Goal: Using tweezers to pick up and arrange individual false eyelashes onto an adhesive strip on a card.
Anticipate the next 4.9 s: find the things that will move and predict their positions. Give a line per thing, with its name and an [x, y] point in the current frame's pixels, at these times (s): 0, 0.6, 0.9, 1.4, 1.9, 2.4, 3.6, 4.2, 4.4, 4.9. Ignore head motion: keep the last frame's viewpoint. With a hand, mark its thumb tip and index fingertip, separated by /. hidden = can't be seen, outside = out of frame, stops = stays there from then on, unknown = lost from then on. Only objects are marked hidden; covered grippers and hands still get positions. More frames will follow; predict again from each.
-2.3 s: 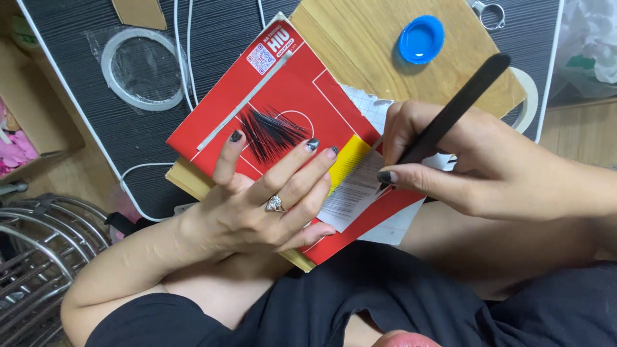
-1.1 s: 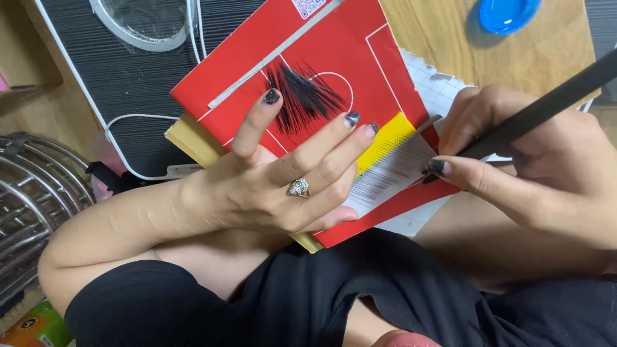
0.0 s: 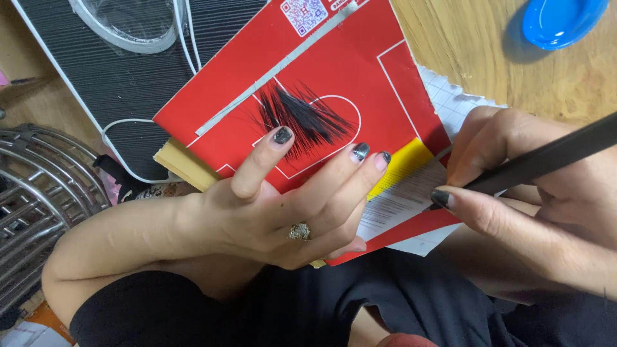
black tweezers: [528, 166] [528, 162] [535, 180] outside [601, 222] [556, 231] outside [586, 236] [595, 237] [581, 228]
yellow and white lash card with adhesive strip: [403, 188] [402, 190] [404, 190] [408, 209] [388, 221] [389, 220] [392, 226] [397, 232] stops
left hand: [359, 219]/[355, 186] [367, 211]/[348, 189] [366, 213]/[344, 193] [370, 250]/[363, 207] [375, 227]/[377, 170] [378, 223]/[378, 166] [370, 222]/[375, 175] [369, 230]/[374, 173] stops
right hand: [451, 199]/[456, 190] [448, 199]/[455, 185] [458, 207]/[462, 194] [489, 168]/[508, 147] [456, 174]/[486, 160] [447, 168]/[465, 161] outside outside outside outside

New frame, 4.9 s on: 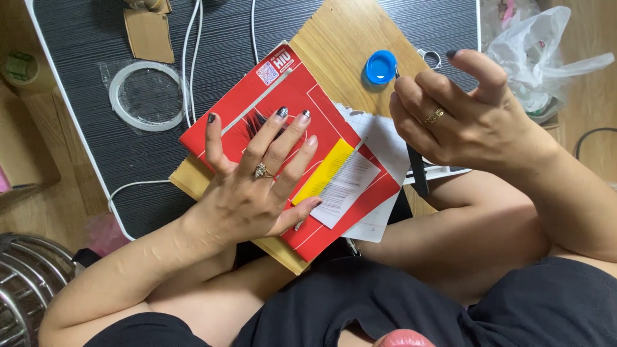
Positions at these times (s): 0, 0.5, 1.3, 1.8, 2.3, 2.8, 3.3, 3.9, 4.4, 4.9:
black tweezers: [412, 141] [409, 141] [457, 138] [421, 174] [406, 169] [404, 167] [403, 167] [403, 166] [428, 189] [454, 188]
yellow and white lash card with adhesive strip: [336, 182] [337, 182] [337, 183] [332, 168] [336, 165] [336, 166] [337, 166] [338, 163] [345, 182] [328, 179]
left hand: [322, 194]/[311, 141] [323, 193]/[311, 140] [324, 195]/[312, 145] [304, 191]/[300, 183] [311, 184]/[303, 172] [312, 183]/[304, 170] [313, 182]/[304, 169] [324, 209]/[319, 158] [330, 268]/[323, 160] [314, 213]/[317, 170]
right hand: [398, 93]/[409, 110] [398, 96]/[408, 116] [427, 107]/[424, 106] [402, 171]/[395, 185] [384, 175]/[379, 176] [382, 175]/[383, 168] [381, 175]/[382, 168] [379, 176]/[380, 165] [422, 185]/[407, 188] [406, 200]/[391, 187]

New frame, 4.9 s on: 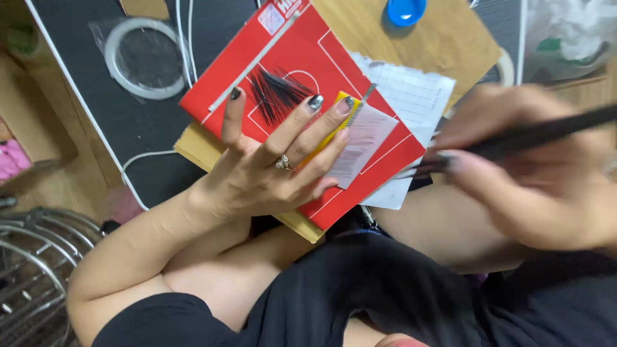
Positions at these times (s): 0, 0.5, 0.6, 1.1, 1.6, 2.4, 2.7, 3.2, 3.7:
black tweezers: [516, 142] [480, 163] [462, 173] [486, 108] [418, 63] [441, 43] [444, 60] [468, 64] [486, 100]
yellow and white lash card with adhesive strip: [355, 140] [351, 147] [348, 151] [349, 150] [336, 150] [336, 150] [336, 150] [336, 150] [344, 146]
left hand: [339, 177]/[343, 129] [330, 184]/[300, 185] [328, 207]/[297, 187] [315, 209]/[296, 172] [315, 167]/[275, 66] [320, 171]/[285, 68] [328, 179]/[300, 72] [330, 173]/[303, 73] [343, 204]/[331, 109]
right hand: [452, 158]/[432, 145] [423, 150]/[429, 129] [420, 157]/[424, 140] [420, 92]/[426, 74] [360, 57]/[362, 51] [369, 49]/[377, 46] [376, 63]/[384, 55] [394, 53]/[401, 55] [463, 41]/[467, 46]

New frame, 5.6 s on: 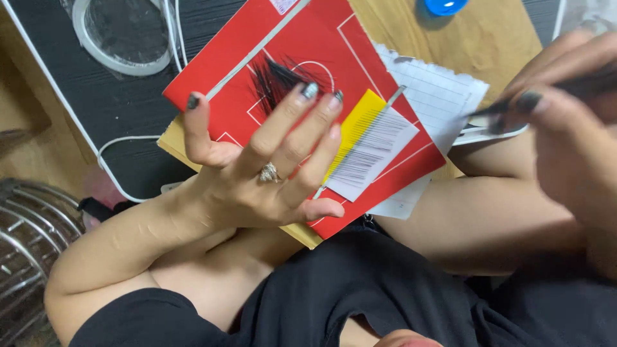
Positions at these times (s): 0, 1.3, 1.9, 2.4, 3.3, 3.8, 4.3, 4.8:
black tweezers: hidden [465, 135] [467, 139] [463, 135] [461, 133] [469, 140] [506, 122] [461, 102]
yellow and white lash card with adhesive strip: [370, 145] [375, 128] [373, 123] [374, 126] [377, 131] [380, 141] [353, 143] [342, 171]
left hand: [342, 220]/[329, 136] [313, 187]/[318, 146] [342, 191]/[328, 117] [346, 191]/[333, 115] [350, 195]/[340, 118] [360, 206]/[363, 131] [337, 217]/[336, 160] [315, 176]/[289, 101]

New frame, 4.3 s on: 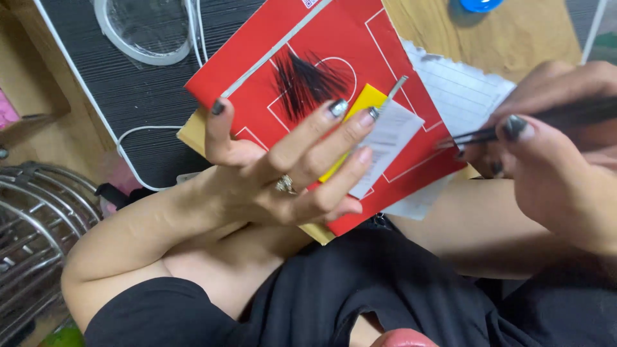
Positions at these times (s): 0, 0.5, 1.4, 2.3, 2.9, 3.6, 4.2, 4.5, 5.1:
black tweezers: [540, 120] [500, 98] [481, 94] [491, 73] [526, 82] [503, 100] [529, 105] outside [534, 113]
yellow and white lash card with adhesive strip: [378, 138] [371, 155] stops
left hand: [360, 211]/[362, 155] [341, 170]/[319, 92] [364, 177]/[332, 66] [363, 177]/[332, 76] [364, 187]/[334, 81] [369, 195]/[358, 80] [371, 187]/[355, 78] [369, 198]/[348, 83] [370, 196]/[348, 86]
right hand: [514, 127]/[498, 120] [420, 72]/[428, 65] [412, 72]/[416, 69] [408, 66]/[416, 63] [443, 67]/[446, 66] [424, 84]/[433, 71] [448, 73]/[451, 73] [586, 15]/[587, 23] [529, 55]/[523, 51]

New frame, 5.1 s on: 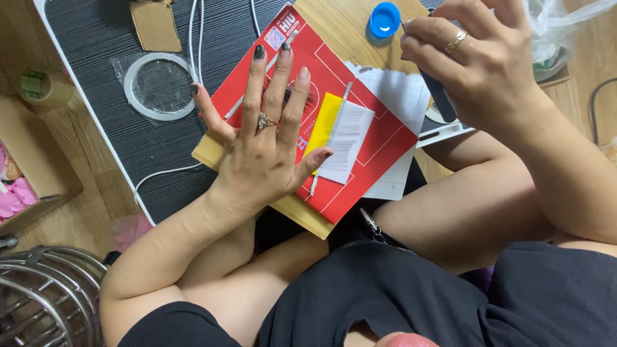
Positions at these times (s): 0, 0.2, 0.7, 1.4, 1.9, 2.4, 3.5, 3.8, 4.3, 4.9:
black tweezers: [432, 77] [431, 78] [442, 96] [413, 122] stops
yellow and white lash card with adhesive strip: [338, 137] [338, 137] [344, 130] [342, 125] [348, 129] [339, 119] [340, 120] [342, 123] [341, 121] [346, 131]
left hand: [337, 150]/[304, 77] [337, 151]/[305, 78] [333, 148]/[309, 126] [325, 164]/[308, 122] [328, 157]/[312, 125] [317, 133]/[304, 120] [320, 139]/[305, 120] [324, 146]/[307, 123] [319, 140]/[307, 121] [331, 152]/[313, 128]
right hand: [412, 42]/[410, 42] [413, 40]/[411, 42] [410, 100]/[409, 98] [404, 128]/[396, 125] [397, 133]/[393, 125] stops

